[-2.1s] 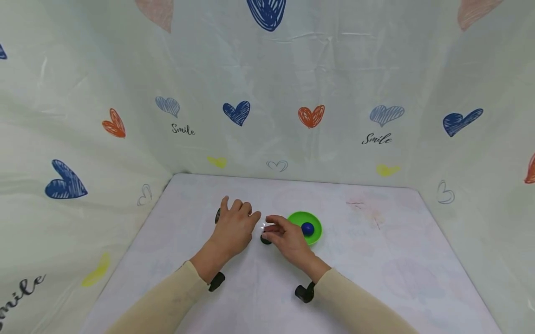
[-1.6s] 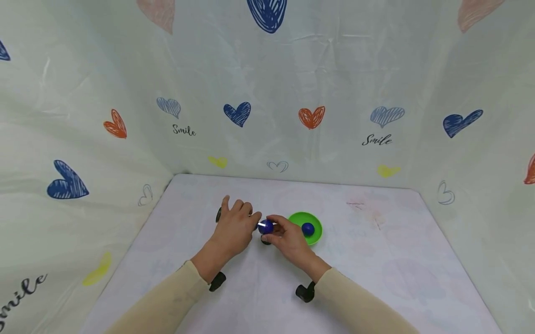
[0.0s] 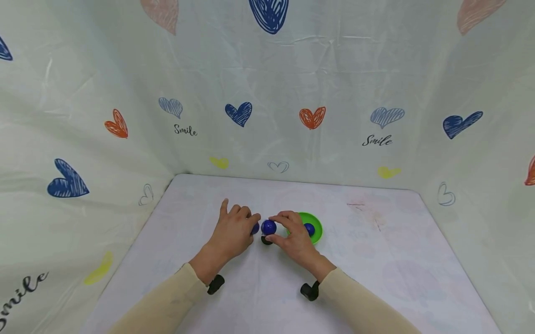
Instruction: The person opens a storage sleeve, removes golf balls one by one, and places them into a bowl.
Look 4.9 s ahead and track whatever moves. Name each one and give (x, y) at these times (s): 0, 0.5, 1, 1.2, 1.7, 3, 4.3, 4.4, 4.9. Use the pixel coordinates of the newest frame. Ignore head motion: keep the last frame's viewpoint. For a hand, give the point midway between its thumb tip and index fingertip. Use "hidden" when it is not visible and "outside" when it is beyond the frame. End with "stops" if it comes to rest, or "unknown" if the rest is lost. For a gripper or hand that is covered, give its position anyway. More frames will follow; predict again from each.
blue golf ball: (268, 227) (274, 226) (298, 221) (300, 224) (297, 227) hidden (297, 229) stops
blue golf ball: (253, 227) hidden hidden hidden hidden hidden hidden hidden (268, 226)
right hand: (265, 231) (271, 229) (295, 225) (298, 228) (296, 230) (264, 228) stops

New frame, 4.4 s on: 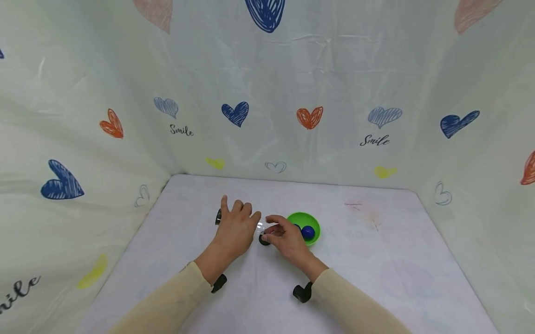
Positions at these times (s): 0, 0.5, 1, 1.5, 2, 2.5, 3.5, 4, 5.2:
blue golf ball: hidden (266, 226) (267, 227) (267, 227) (272, 225) (293, 219) (302, 220) (298, 222) (298, 222)
left hand: (251, 223) (251, 223) (251, 223) (250, 223) (248, 222) (239, 224) (239, 228) (239, 228) (243, 227)
right hand: (261, 230) (262, 229) (262, 230) (263, 230) (267, 228) (290, 222) (300, 222) (300, 221) (294, 220)

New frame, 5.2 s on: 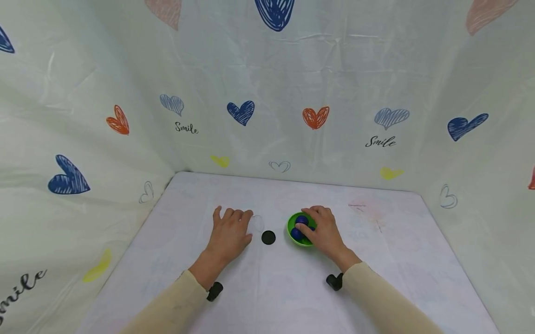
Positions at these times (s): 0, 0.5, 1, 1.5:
left hand: (247, 226) (245, 226) (236, 225) (231, 226)
right hand: (298, 220) (302, 224) (307, 227) (315, 228)

